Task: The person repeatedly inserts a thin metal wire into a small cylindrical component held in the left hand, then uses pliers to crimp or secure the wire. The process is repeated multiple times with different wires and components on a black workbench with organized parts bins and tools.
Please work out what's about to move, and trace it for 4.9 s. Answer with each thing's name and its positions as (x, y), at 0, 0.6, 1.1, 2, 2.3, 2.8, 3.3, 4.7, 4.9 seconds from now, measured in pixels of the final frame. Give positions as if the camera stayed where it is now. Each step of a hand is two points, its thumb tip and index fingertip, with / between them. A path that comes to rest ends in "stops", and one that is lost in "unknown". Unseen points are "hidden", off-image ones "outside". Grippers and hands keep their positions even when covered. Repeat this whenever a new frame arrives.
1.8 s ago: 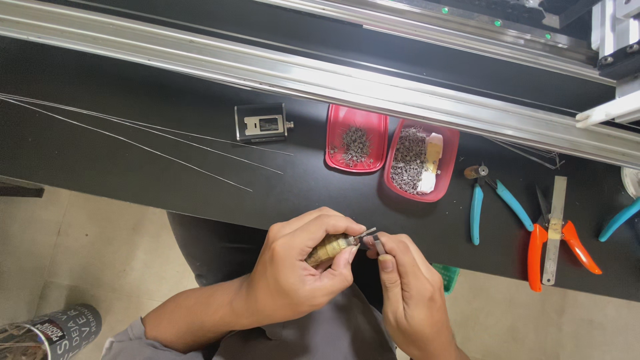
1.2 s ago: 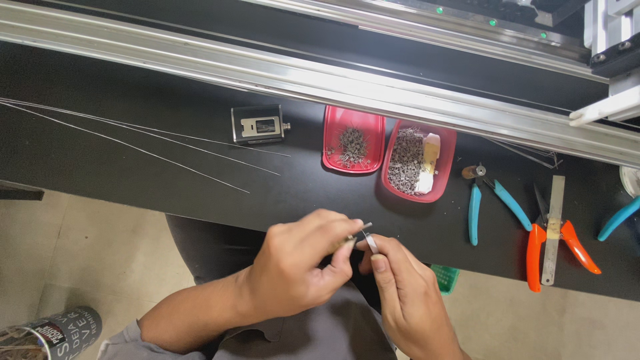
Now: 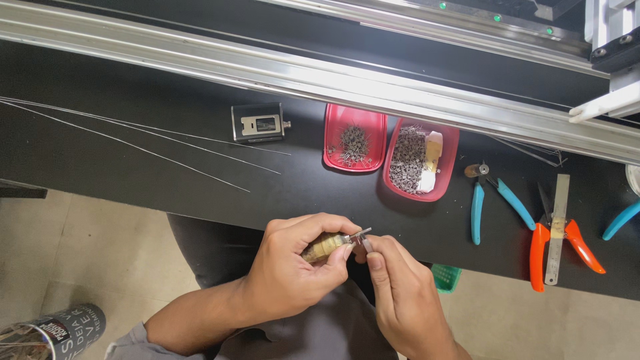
coiling rod tool with yellowish taped handle: (329, 246) (367, 200) (369, 170) (339, 253) (338, 251) (324, 244) (329, 248) stops
dark-handled flat-nose pliers: (367, 246) (391, 241) (385, 247) (425, 245) (416, 237) (370, 241) (366, 244) stops
left hand: (344, 247)/(357, 232) (371, 207)/(387, 191) (360, 176)/(356, 179) (356, 255)/(378, 239) (356, 254)/(370, 242) (342, 243)/(353, 231) (347, 246)/(358, 234) stops
right hand: (373, 256)/(357, 253) (402, 252)/(380, 255) (392, 259)/(373, 259) (390, 242)/(391, 238) (372, 245)/(380, 232) (375, 253)/(358, 230) (372, 258)/(361, 237) (367, 257)/(355, 248) (372, 255)/(357, 252)

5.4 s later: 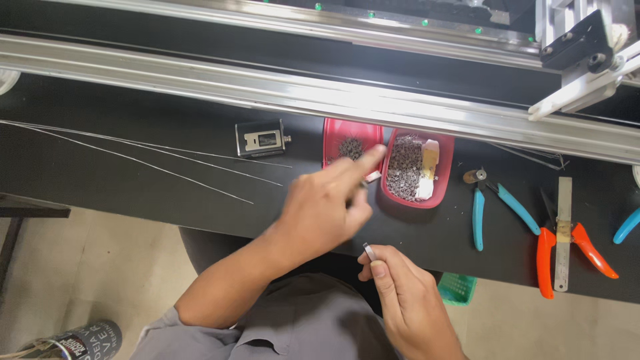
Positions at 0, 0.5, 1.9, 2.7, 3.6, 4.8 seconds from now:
coiling rod tool with yellowish taped handle: (361, 184) (331, 173) (343, 256) (334, 256) (329, 259) (351, 191)
dark-handled flat-nose pliers: (370, 253) (365, 253) (416, 240) (369, 249) (364, 253) hidden
left hand: (357, 198)/(385, 150) (332, 177)/(333, 172) (366, 259)/(381, 241) (342, 255)/(353, 233) (345, 259)/(356, 243) (357, 197)/(373, 162)
right hand: (378, 264)/(363, 263) (372, 266)/(359, 262) (390, 243)/(389, 239) (375, 264)/(363, 247) (372, 264)/(360, 265) unknown

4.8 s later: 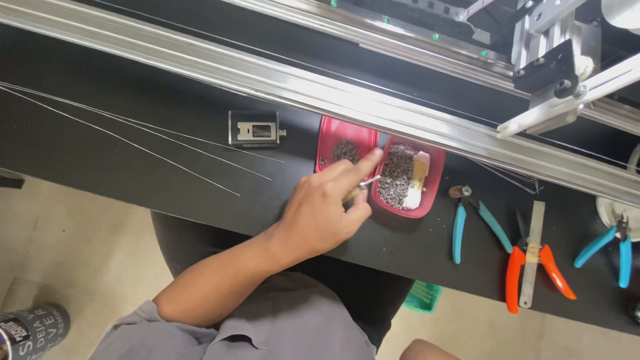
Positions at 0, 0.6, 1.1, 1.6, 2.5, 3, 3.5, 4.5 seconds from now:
coiling rod tool with yellowish taped handle: (354, 191) (331, 179) (317, 210) (336, 262) (335, 256) (333, 255) (331, 255) (328, 250)
dark-handled flat-nose pliers: hidden hidden (420, 264) (424, 257) (371, 257) (365, 255) (358, 255) (366, 249)
left hand: (359, 197)/(379, 165) (335, 182)/(340, 174) (343, 203)/(341, 206) (362, 261)/(380, 240) (346, 254)/(364, 239) (341, 253)/(357, 242) (342, 254)/(351, 237) (343, 252)/(357, 239)

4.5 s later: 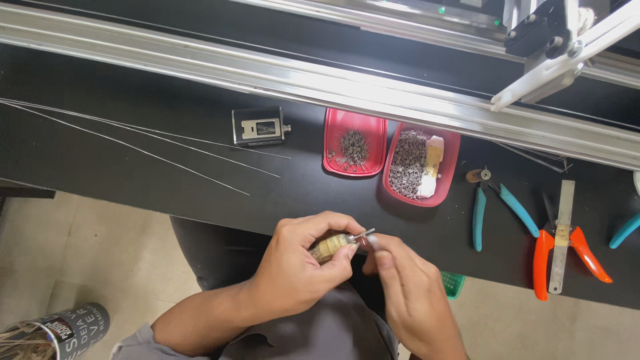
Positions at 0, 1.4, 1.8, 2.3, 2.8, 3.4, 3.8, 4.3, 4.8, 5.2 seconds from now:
coiling rod tool with yellowish taped handle: (332, 246) (331, 195) (340, 246) (338, 257) (331, 251) (338, 248) (330, 251) (309, 252) (319, 228) (298, 144)
dark-handled flat-nose pliers: (373, 243) (424, 234) (434, 241) (421, 255) (372, 251) (382, 248) (363, 250) (342, 251) (382, 238) (384, 253)
left hand: (348, 248)/(361, 234) (353, 196)/(354, 199) (370, 250)/(374, 235) (359, 261)/(373, 249) (350, 250)/(364, 237) (354, 246)/(367, 234) (345, 251)/(358, 240) (327, 254)/(337, 240) (334, 228)/(346, 214) (308, 155)/(330, 128)
right hand: (385, 256)/(368, 253) (383, 239)/(382, 234) (396, 238)/(396, 233) (381, 251)/(379, 247) (378, 265)/(366, 242) (386, 258)/(371, 242) (372, 262)/(359, 244) (349, 263)/(337, 254) (383, 253)/(364, 248) (392, 258)/(370, 260)

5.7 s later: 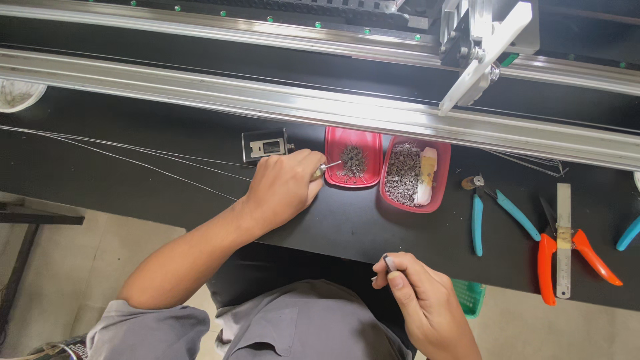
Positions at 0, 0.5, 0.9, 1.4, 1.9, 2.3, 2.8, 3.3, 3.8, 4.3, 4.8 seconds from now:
coiling rod tool with yellowish taped handle: (318, 171) (341, 260) (342, 265) (332, 256) (332, 257) (340, 256) (331, 260) (332, 257) (333, 260) (343, 232) (326, 154)
dark-handled flat-nose pliers: (389, 265) (406, 256) (428, 261) (399, 260) (377, 254) (374, 253) (365, 257) (365, 255) (367, 257) (406, 255) (391, 267)
left hand: (316, 174)/(312, 173) (341, 249)/(356, 244) (366, 268)/(379, 251) (347, 258)/(362, 241) (349, 260)/(360, 242) (346, 256)/(361, 243) (345, 258)/(355, 244) (347, 259)/(356, 246) (346, 263)/(356, 248) (360, 234)/(369, 225) (325, 160)/(315, 164)
right hand: (392, 273)/(377, 273) (374, 246)/(375, 234) (396, 255)/(389, 248) (389, 272)/(386, 237) (381, 265)/(369, 245) (381, 266)/(366, 255) (372, 266)/(359, 255) (372, 268)/(360, 266) (374, 267)/(361, 267) (412, 263)/(392, 269) (398, 275)/(381, 286)

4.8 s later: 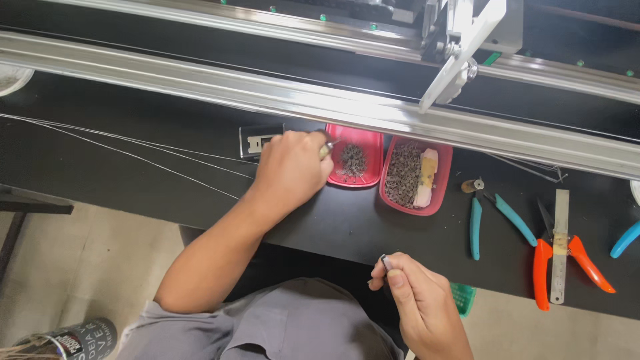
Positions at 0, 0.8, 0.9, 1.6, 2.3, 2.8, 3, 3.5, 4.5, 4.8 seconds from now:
coiling rod tool with yellowish taped handle: (325, 150) (335, 225) (335, 232) (338, 263) (326, 259) (332, 249) (327, 255) (327, 255) (332, 262) (331, 264)
dark-handled flat-nose pliers: (387, 264) (385, 272) (385, 278) (417, 257) (370, 255) (375, 256) (367, 253) (361, 255) (366, 259) (364, 260)
left hand: (324, 156)/(314, 159) (363, 228)/(364, 232) (362, 234)/(364, 240) (361, 262)/(378, 257) (345, 258)/(356, 242) (345, 256)/(358, 237) (343, 254)/(351, 243) (341, 257)/(351, 245) (345, 264)/(355, 253) (344, 265)/(353, 252)
right hand: (394, 273)/(377, 283) (367, 239)/(372, 238) (370, 243)/(372, 243) (387, 256)/(384, 253) (374, 269)/(362, 255) (378, 267)/(361, 255) (375, 263)/(360, 251) (367, 268)/(354, 260) (371, 271)/(359, 270) (371, 272)/(359, 270)

